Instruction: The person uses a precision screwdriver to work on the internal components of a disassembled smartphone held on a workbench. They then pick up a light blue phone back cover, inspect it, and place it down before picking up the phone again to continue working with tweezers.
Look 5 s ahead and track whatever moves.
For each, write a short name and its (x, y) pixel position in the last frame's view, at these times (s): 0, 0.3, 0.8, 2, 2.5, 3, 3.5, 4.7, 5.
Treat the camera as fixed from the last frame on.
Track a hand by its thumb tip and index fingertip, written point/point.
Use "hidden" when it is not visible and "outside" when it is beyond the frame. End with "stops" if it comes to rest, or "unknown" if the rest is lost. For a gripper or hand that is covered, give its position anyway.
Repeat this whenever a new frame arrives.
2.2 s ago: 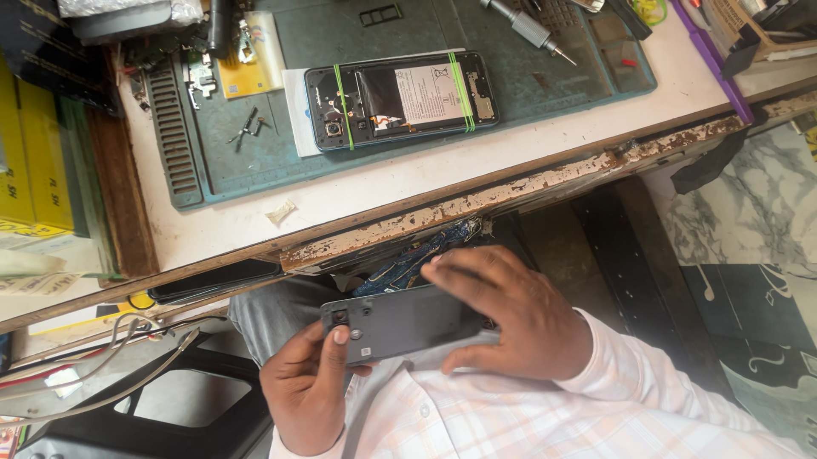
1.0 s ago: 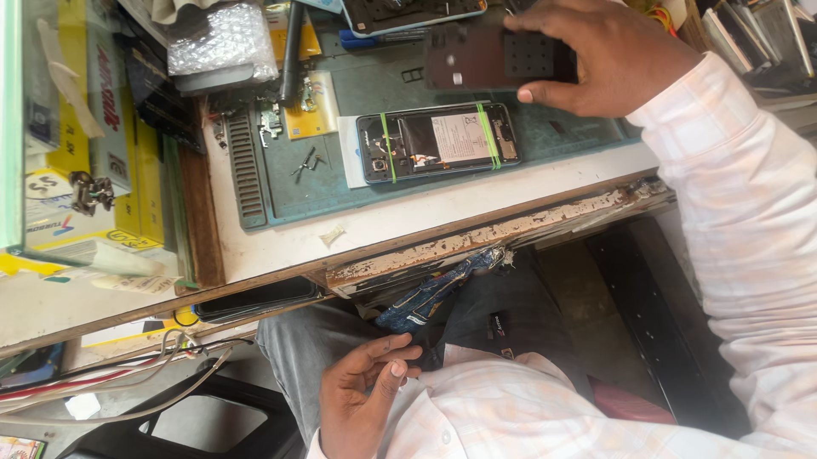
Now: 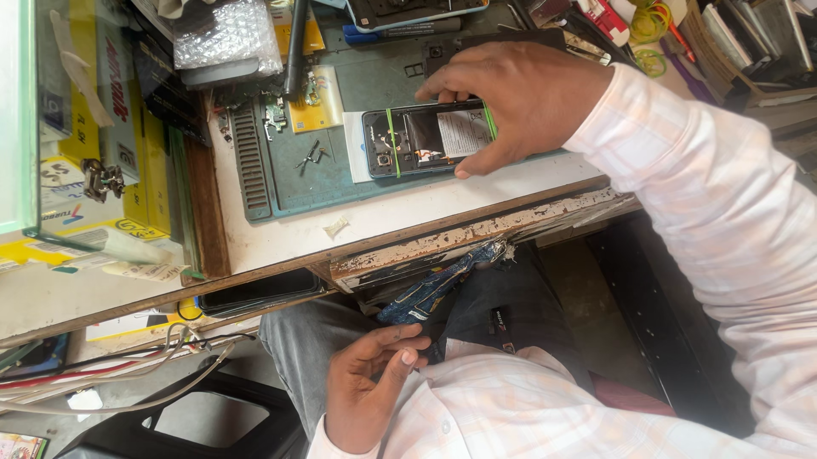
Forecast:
open smartphone with green rubber bands: (440, 136) (451, 136) (466, 339) (345, 372) (369, 406) (429, 442) outside outside (444, 457)
pink plastic chair: (631, 398) (631, 398) (631, 398) (631, 398) (623, 394) (632, 432) outside stops
left hand: (415, 351)/(416, 330) (432, 335)/(430, 303) (460, 365)/(388, 269) (303, 377)/(337, 312) (318, 405)/(380, 344) (383, 427)/(434, 380) outside/(465, 426) (379, 448)/(453, 425) (380, 446)/(457, 426)
right hand: (470, 170)/(428, 94) (480, 184)/(450, 89) (507, 363)/(457, 322) (588, 377)/(591, 339) (622, 393)/(624, 373) (609, 401)/(615, 383) (552, 424)/(552, 411) outside outside

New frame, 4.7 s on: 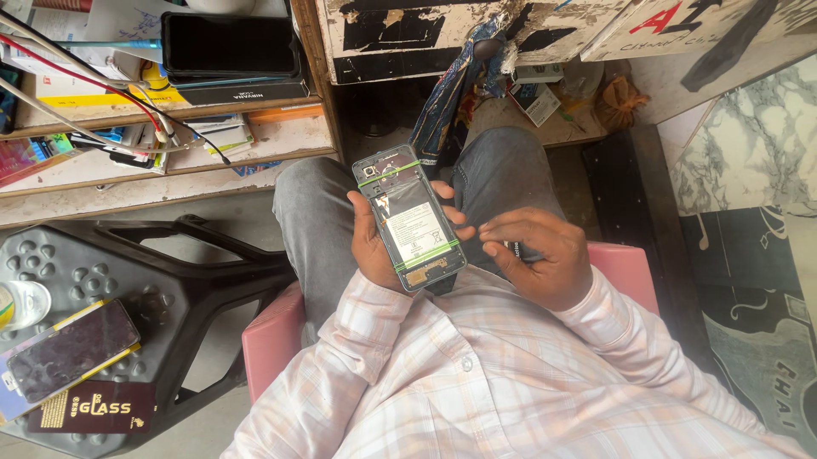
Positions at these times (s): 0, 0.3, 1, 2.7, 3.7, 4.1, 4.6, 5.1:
open smartphone with green rubber bands: (408, 218) (411, 217) (408, 215) (398, 202) (451, 244) (458, 244) stops
left hand: (346, 193)/(428, 179) (348, 193)/(432, 182) (345, 191)/(441, 187) (340, 175)/(422, 168) (402, 192)/(489, 194) (413, 193)/(500, 216) stops
right hand: (487, 245)/(490, 236) (474, 272)/(478, 262) (461, 277)/(455, 269) unknown

